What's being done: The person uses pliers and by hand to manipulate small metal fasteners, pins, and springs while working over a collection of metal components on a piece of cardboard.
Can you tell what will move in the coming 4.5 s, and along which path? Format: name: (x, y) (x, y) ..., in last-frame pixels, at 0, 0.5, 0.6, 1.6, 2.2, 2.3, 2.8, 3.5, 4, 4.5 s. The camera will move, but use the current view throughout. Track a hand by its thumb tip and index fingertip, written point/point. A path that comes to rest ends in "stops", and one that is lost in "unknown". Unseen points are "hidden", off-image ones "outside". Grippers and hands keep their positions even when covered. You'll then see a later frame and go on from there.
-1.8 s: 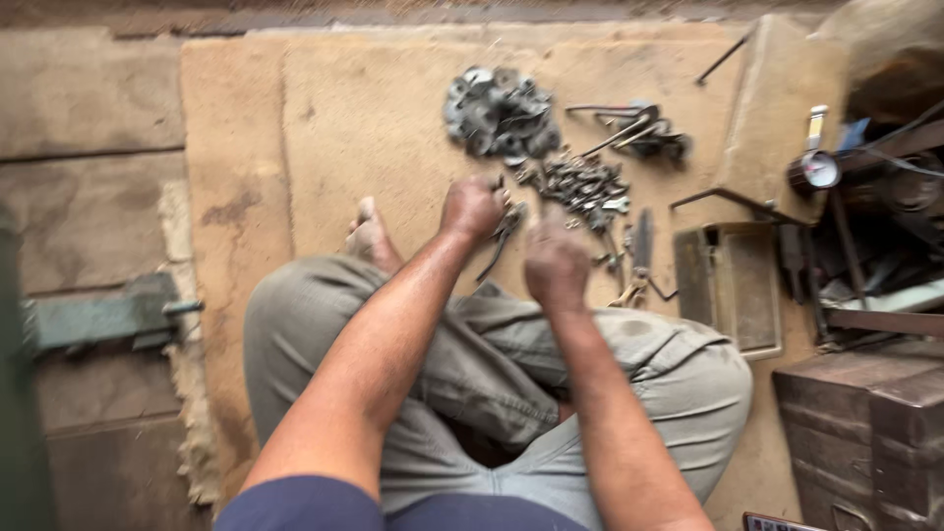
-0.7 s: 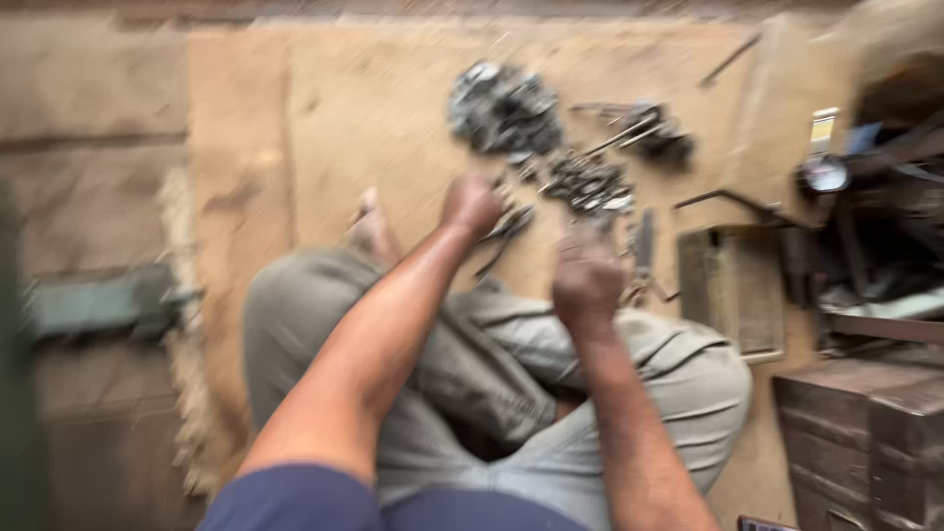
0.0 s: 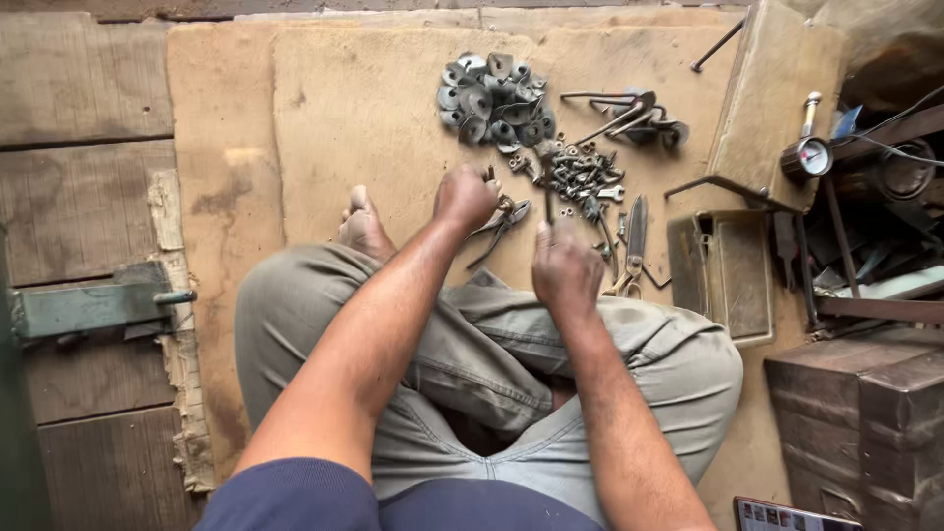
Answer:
dark steel open-ended wrench: (549, 204) (558, 213) (559, 210) (555, 210) (532, 192) (539, 216) (531, 221) (545, 210) (537, 214) (530, 218)
bent metal hook bolt with nut: (490, 176) (510, 188) (503, 177) (480, 160) (474, 155) (474, 160) stops
steel combination pliers: (500, 226) (508, 228) (505, 222) (510, 192) stops
left hand: (493, 191)/(484, 193) (520, 199)/(516, 197) (508, 183)/(503, 184) (486, 171)/(478, 167) (478, 173)/(465, 173) (473, 175)/(465, 177) (481, 174)/(477, 174) (487, 171)/(478, 168) (483, 176)/(474, 176) (489, 171)/(483, 170)
right hand: (545, 231)/(551, 242) (554, 231)/(547, 245) (553, 229)/(552, 243) (549, 220)/(539, 222) (521, 232)/(525, 230) (520, 235)/(523, 242) (537, 238)/(541, 236) (531, 234)/(536, 244) (530, 234)/(531, 231) (526, 227)/(534, 235)

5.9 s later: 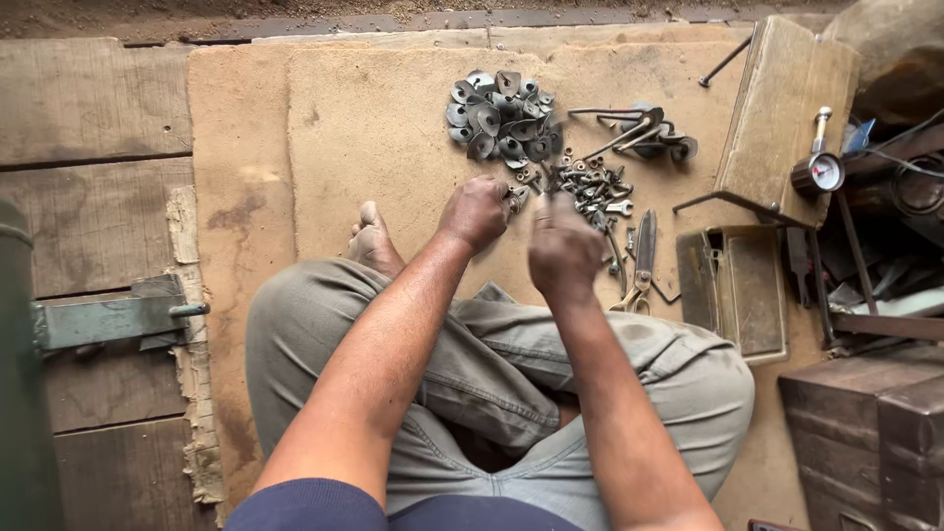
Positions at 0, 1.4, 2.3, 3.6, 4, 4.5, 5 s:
dark steel open-ended wrench: (549, 195) hidden (535, 216) (531, 211) (533, 200) (612, 165) (519, 224)
left hand: (498, 201)/(501, 204) (511, 207)/(508, 206) (510, 200)/(504, 198) (503, 222)/(495, 230) (504, 222)/(492, 222) (495, 222)/(491, 218) (494, 221)/(488, 216)
right hand: (544, 209)/(547, 218) (541, 221)/(548, 228) (531, 230)/(542, 236) (530, 226)/(535, 235) (527, 224)/(535, 228) (585, 203)/(574, 193) (512, 235)/(525, 242)

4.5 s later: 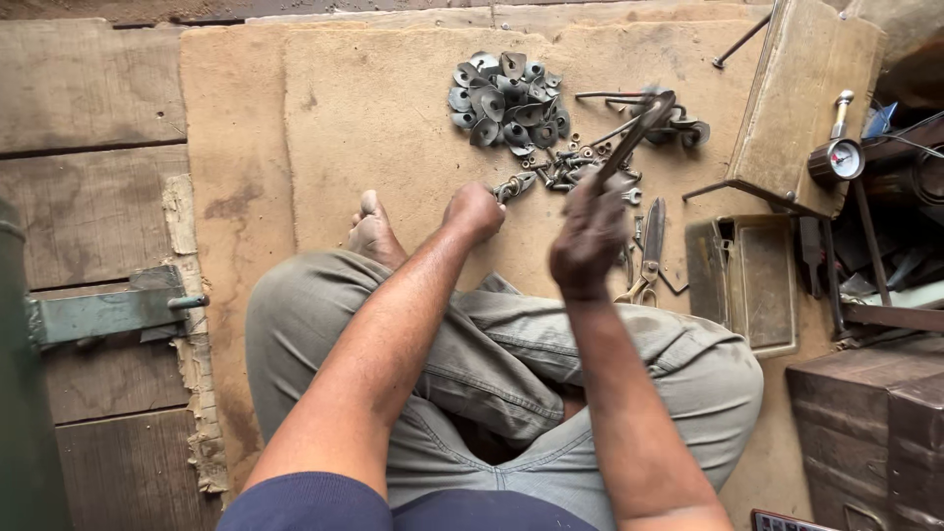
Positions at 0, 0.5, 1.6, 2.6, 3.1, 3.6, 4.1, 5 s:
dark steel open-ended wrench: (619, 152) (523, 212) (544, 202) (592, 164) (571, 213) (554, 251) (555, 228) (575, 206)
bent metal hook bolt with nut: (500, 193) (499, 192) (497, 192) (493, 197) (490, 194) (498, 179) (486, 178) (497, 160)
left hand: (498, 209)/(495, 206) (498, 209)/(492, 203) (495, 212)/(491, 209) (487, 210)/(483, 210) (490, 212)/(481, 212) (497, 202)/(490, 198) (491, 196)/(490, 185) (489, 151)/(490, 159)
right hand: (591, 191)/(579, 181) (515, 223)/(528, 230) (544, 202)/(544, 203) (563, 184)/(562, 182) (523, 212)/(530, 212) (564, 271)/(568, 270) (565, 240)/(560, 248) (572, 201)/(566, 212)

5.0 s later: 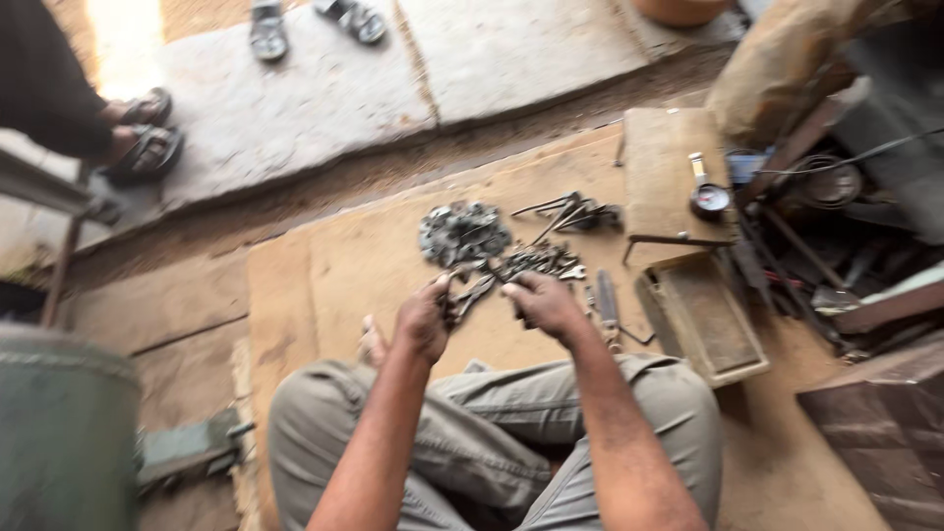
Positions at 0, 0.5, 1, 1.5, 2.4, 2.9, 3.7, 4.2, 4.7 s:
dark steel open-ended wrench: (512, 291) (511, 294) (487, 304) (496, 299) (493, 305) (497, 307) (502, 283) (502, 300) (508, 304)
bent metal hook bolt with nut: (453, 279) (452, 275) (468, 276) (467, 291) (472, 303) (462, 292) (460, 282) (462, 281) (471, 266)
left hand: (445, 275)/(449, 280) (443, 278)/(447, 265) (460, 282)/(459, 270) (458, 289)/(462, 284) (466, 309)/(482, 301) (458, 291)/(467, 293) (453, 274)/(446, 290) (455, 276)/(457, 287) (467, 271)/(471, 269)
right hand: (506, 287)/(509, 297) (508, 294)/(508, 306) (485, 297)/(482, 310) (493, 299)/(502, 307) (486, 304)/(524, 317) (497, 308)/(507, 315) (505, 284)/(502, 289) (501, 298)/(502, 296) (503, 297)/(503, 296)

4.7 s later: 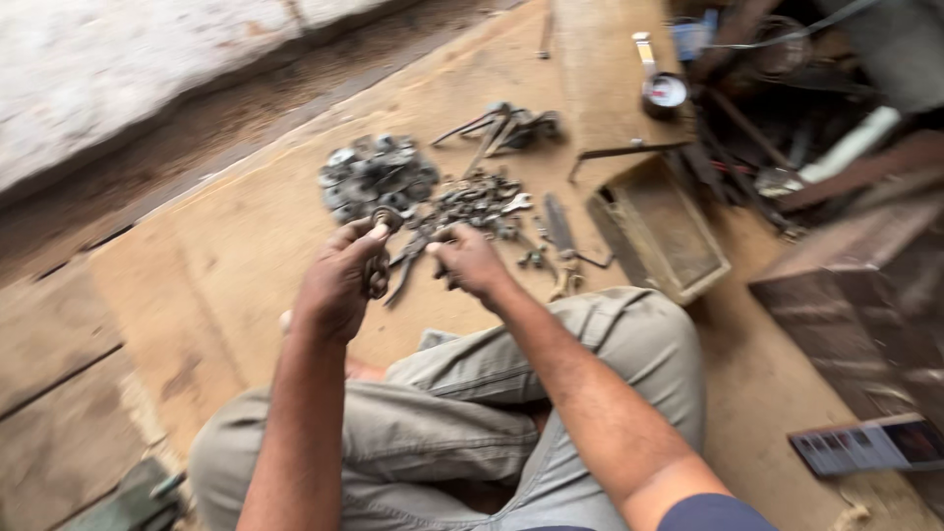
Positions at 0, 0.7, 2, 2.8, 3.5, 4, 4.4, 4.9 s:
dark steel open-ended wrench: (440, 254) (445, 247) (459, 263) (461, 269) (444, 273) (440, 283) (437, 292) (440, 291)
bent metal hook bolt with nut: (383, 224) (408, 230) (422, 245) (423, 252) (426, 255) (432, 271) (436, 274) (439, 275)
left hand: (380, 234)/(383, 226) (402, 230)/(408, 228) (398, 231)/(411, 237) (403, 232)/(404, 237) (404, 248)/(405, 238) (421, 269)/(422, 265) stops
right hand: (431, 248)/(431, 245) (450, 251)/(447, 247) (457, 251)/(457, 249) (453, 252)/(453, 252) (449, 281)/(443, 255) (450, 297)/(445, 277) (440, 304)/(445, 288) (434, 300)/(449, 298)

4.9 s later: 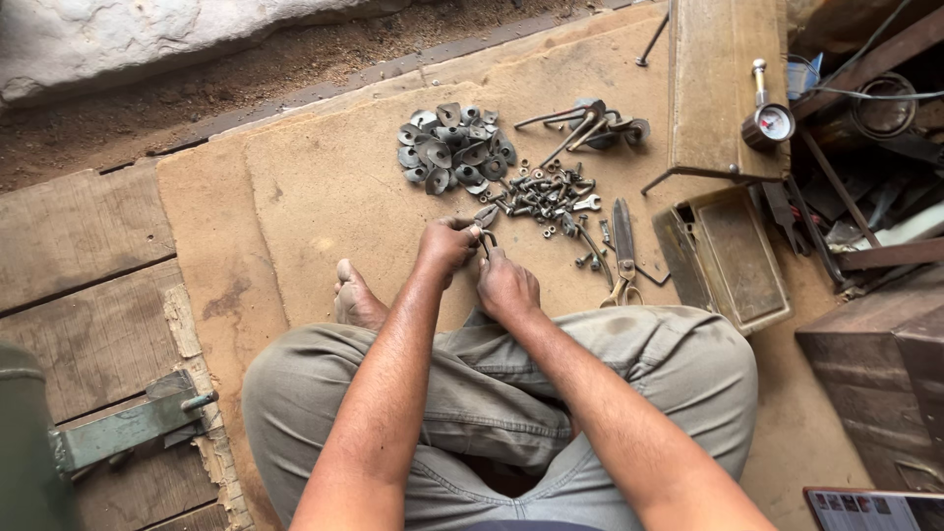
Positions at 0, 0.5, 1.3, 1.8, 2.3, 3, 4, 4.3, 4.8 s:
dark steel open-ended wrench: (488, 254) (488, 254) (486, 244) (485, 247) (482, 254) (476, 257) (479, 268) stops
bent metal hook bolt with nut: (487, 237) (489, 239) (485, 220) (484, 225) (481, 240) (476, 243) (478, 246) (478, 254) (478, 258)
left hand: (479, 230)/(478, 226) (477, 223)/(476, 224) (470, 206)/(488, 217) (476, 216)/(480, 212) (468, 222)/(471, 228) (464, 229)/(467, 235) (463, 235)/(462, 255) (490, 242)/(465, 249) (485, 242)/(470, 267)

